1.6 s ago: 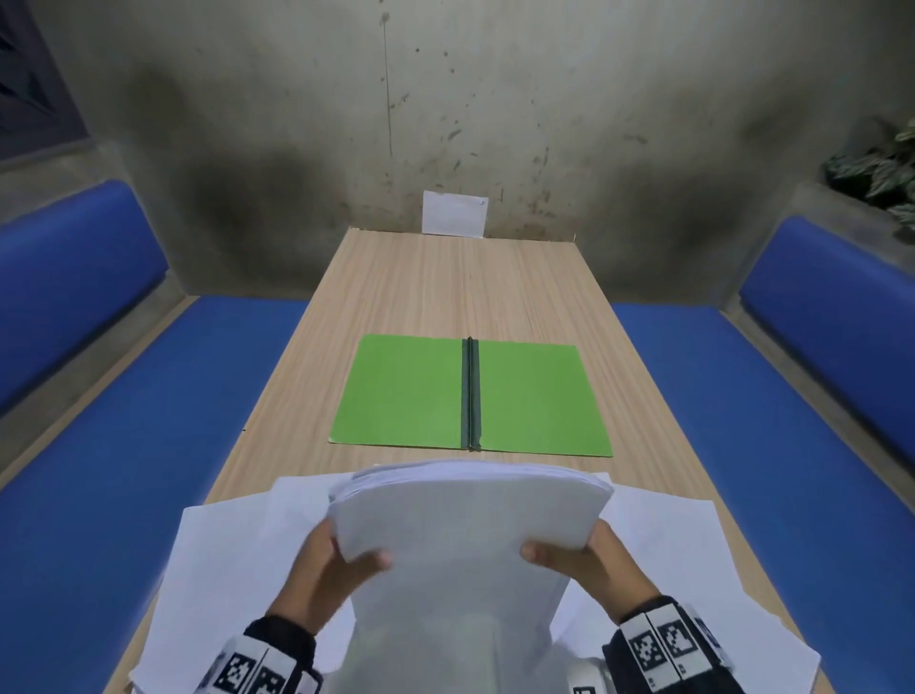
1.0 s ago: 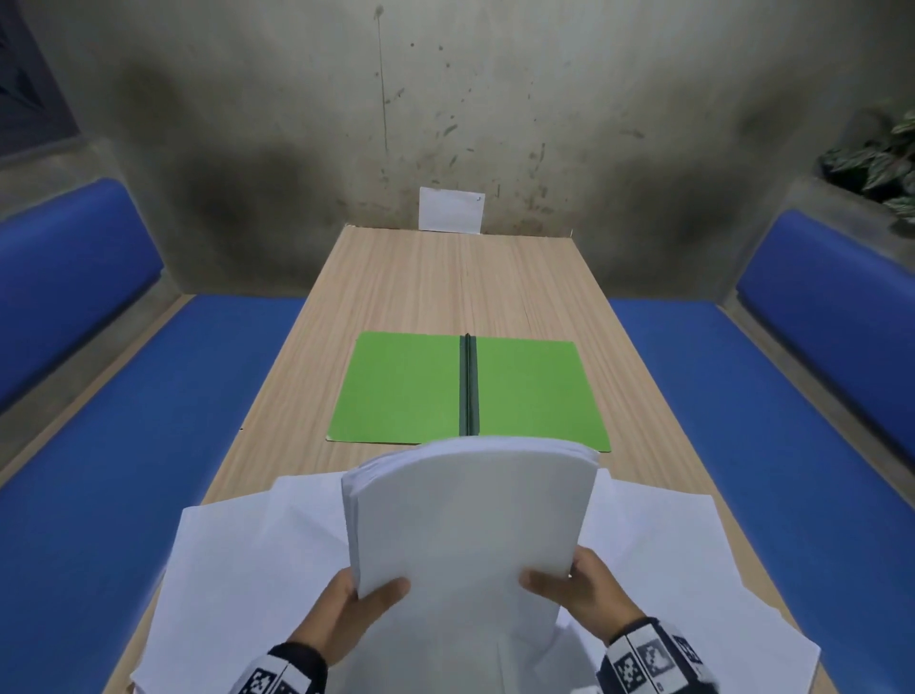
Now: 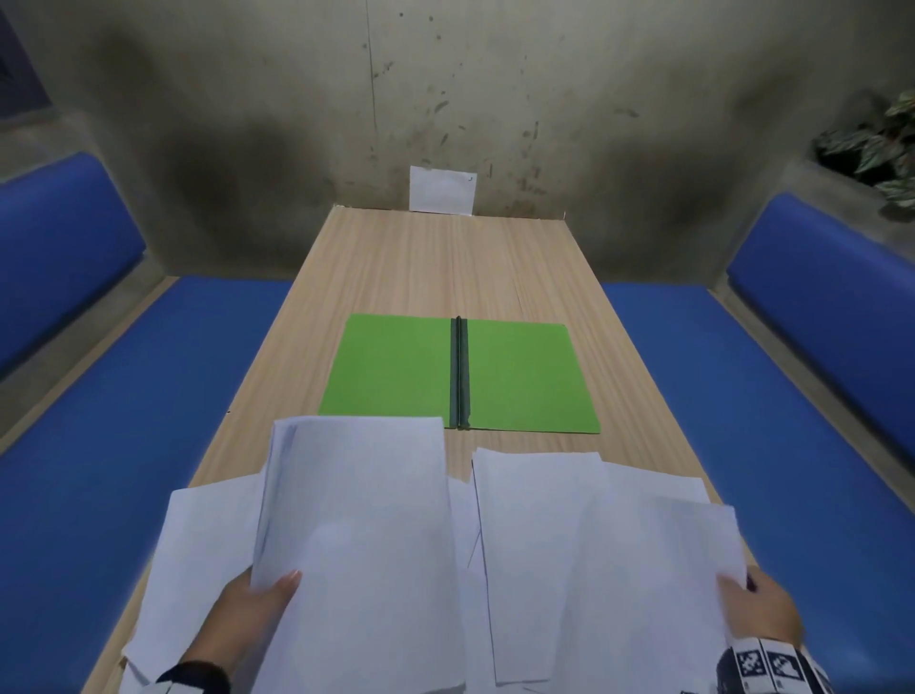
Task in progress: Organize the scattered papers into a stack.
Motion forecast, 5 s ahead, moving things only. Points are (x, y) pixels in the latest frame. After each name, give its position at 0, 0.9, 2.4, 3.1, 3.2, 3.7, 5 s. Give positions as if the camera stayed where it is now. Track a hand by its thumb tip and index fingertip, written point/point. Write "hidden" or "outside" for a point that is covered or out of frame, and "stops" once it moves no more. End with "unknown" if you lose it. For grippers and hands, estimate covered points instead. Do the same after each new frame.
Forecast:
thick stack of white paper: (360, 558) (406, 564) (301, 579) (351, 559) (351, 559) (320, 568) (300, 486)
bunch of white sheets: (643, 594) (549, 567) (554, 565) (659, 470) (632, 480) (461, 565) hidden
left hand: (306, 566)/(294, 566) (350, 577)/(364, 571) (222, 550)/(223, 540) (273, 561)/(271, 560) (273, 561)/(273, 563) (296, 563)/(294, 554) (236, 495)/(243, 493)
right hand: (726, 576)/(722, 591) (607, 572)/(618, 574) (615, 584)/(616, 575) (691, 479)/(700, 493) (671, 484)/(676, 491) (525, 554)/(526, 547) (514, 583)/(512, 589)

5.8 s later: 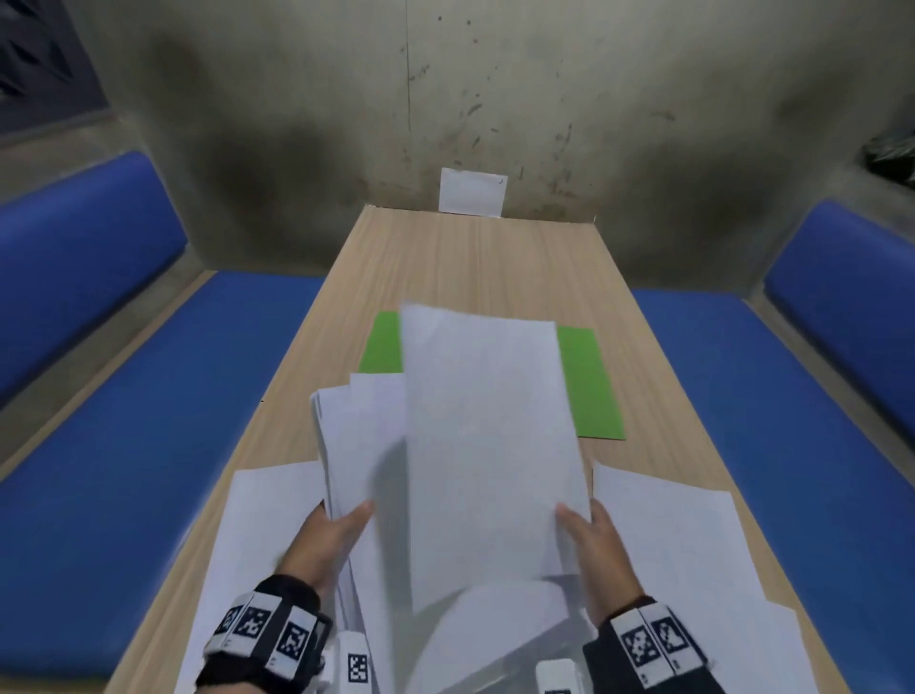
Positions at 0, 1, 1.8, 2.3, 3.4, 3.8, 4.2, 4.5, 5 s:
thick stack of white paper: (375, 515) (467, 509) (471, 502) (413, 497) (404, 580) (402, 569) (407, 569) (409, 571) (411, 535)
bunch of white sheets: (683, 565) (683, 565) (683, 565) (683, 565) (662, 583) (655, 559) (603, 621) (610, 608) (722, 459)
left hand: (373, 502)/(371, 491) (399, 506)/(392, 439) (431, 528)/(407, 480) (368, 483)/(356, 490) (344, 567)/(338, 555) (350, 550)/(335, 521) (355, 546)/(350, 533) (353, 539)/(354, 524) (351, 521)/(345, 511)
right hand: (557, 505)/(558, 496) (535, 498)/(539, 454) (506, 530)/(516, 506) (576, 540)/(585, 519) (721, 634)/(756, 621) (736, 562)/(729, 557) (667, 603)/(675, 568) (682, 611)/(686, 597) (760, 512)/(741, 521)

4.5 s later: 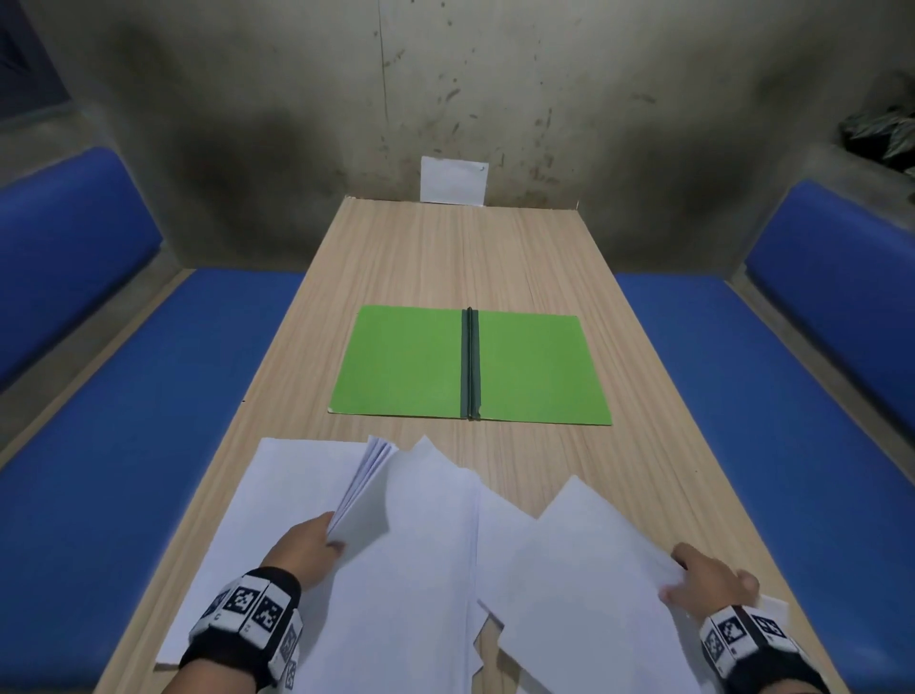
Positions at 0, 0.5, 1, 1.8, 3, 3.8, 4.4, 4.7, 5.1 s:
thick stack of white paper: (397, 565) (399, 529) (470, 527) (480, 519) (512, 511) (520, 574) (511, 582) (514, 583) (581, 533)
bunch of white sheets: (593, 594) (700, 443) (512, 484) hidden hidden hidden hidden hidden hidden
bunch of white sheets: (272, 515) (272, 515) (272, 515) (272, 515) (272, 515) (324, 575) (352, 564) (351, 487) (409, 513)
left hand: (339, 536)/(341, 521) (337, 518)/(330, 508) (415, 509)/(408, 490) (417, 520)/(410, 465) (400, 569)/(389, 529) (308, 640)/(273, 562) (341, 592)/(283, 549) (329, 481)/(327, 469) (385, 474)/(392, 452)
right hand: (669, 591)/(672, 577) (741, 491)/(723, 501) (551, 525)/(549, 500) (555, 550)/(550, 486) (565, 539)/(564, 542) (564, 584)/(581, 565) (558, 605)/(565, 580) (568, 607)/(574, 581) (549, 576)/(553, 553)

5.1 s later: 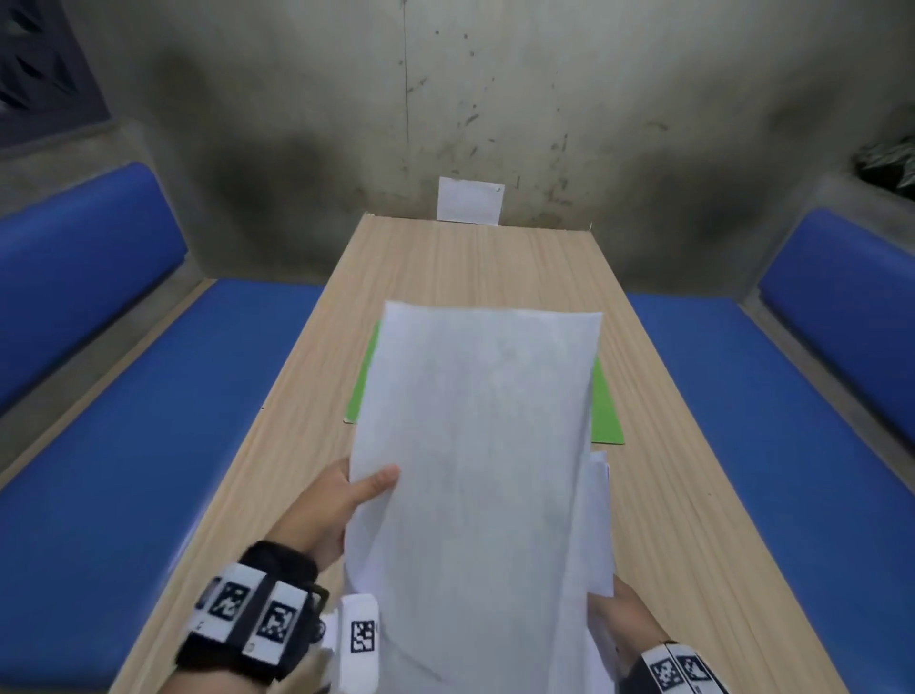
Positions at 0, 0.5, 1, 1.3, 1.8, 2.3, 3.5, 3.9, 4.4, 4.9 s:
thick stack of white paper: (593, 551) (495, 533) (484, 495) (480, 488) (479, 488) (482, 478) (488, 504) (492, 506) (493, 496) (490, 506)
left hand: (408, 480)/(411, 461) (422, 514)/(404, 489) (431, 507)/(420, 458) (389, 453)/(404, 417) (434, 466)/(410, 420) (431, 457)/(403, 351) (400, 461)/(388, 442) (405, 446)/(388, 436) (392, 472)/(398, 462) (390, 467)/(378, 457)
right hand: (561, 593)/(564, 571) (572, 507)/(550, 506) (540, 512)/(545, 470) (617, 448)/(563, 427) (526, 476)/(544, 440) (534, 465)/(541, 490) (600, 475)/(585, 475) (593, 466)/(595, 477) (581, 499)/(583, 486) (602, 463)/(578, 483)

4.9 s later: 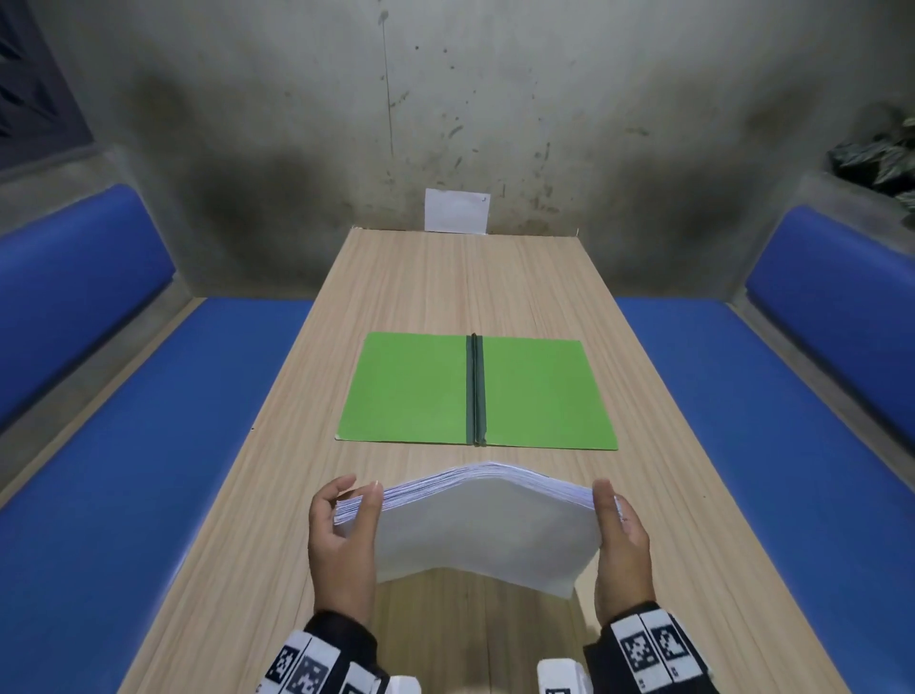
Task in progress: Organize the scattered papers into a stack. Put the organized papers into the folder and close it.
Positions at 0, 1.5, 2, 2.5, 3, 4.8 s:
thick stack of white paper: (482, 522) (490, 560) (488, 536) (484, 538) (484, 550) hidden
left hand: (379, 486)/(367, 477) (401, 508)/(417, 495) (432, 539)/(428, 507) (426, 543)/(405, 481) (451, 550)/(406, 485) unknown
right hand: (592, 473)/(570, 494) (556, 527)/(569, 468) (533, 550)/(536, 521) (620, 495)/(579, 470) (561, 507)/(565, 504) unknown

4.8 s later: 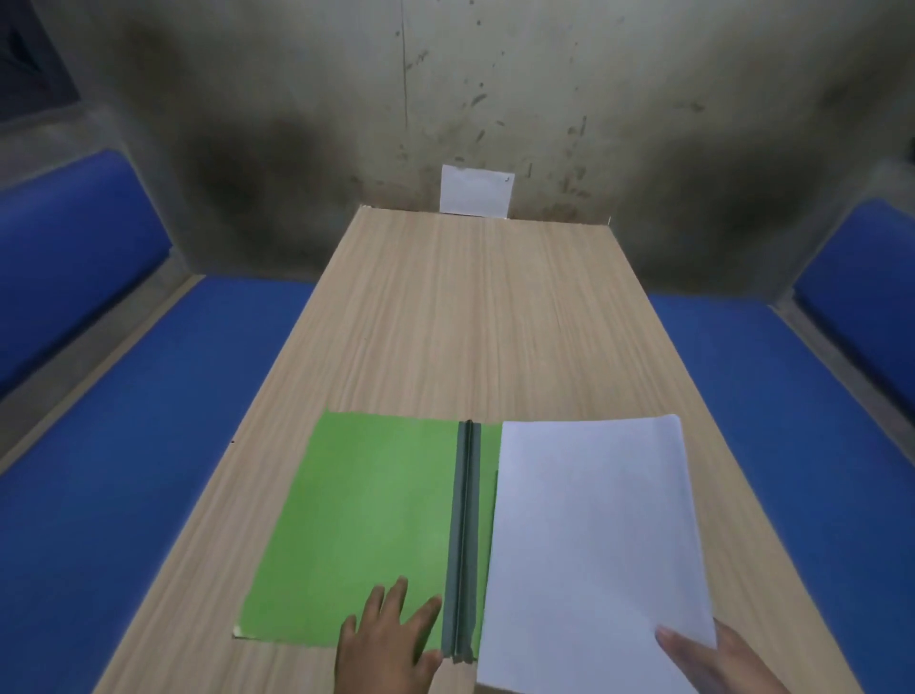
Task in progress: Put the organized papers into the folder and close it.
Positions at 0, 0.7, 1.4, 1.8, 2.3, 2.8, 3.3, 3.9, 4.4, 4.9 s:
green folder: hidden (446, 613) (450, 607) (449, 605) (454, 609) (568, 593) (565, 601) (576, 584) (608, 521) (602, 519)

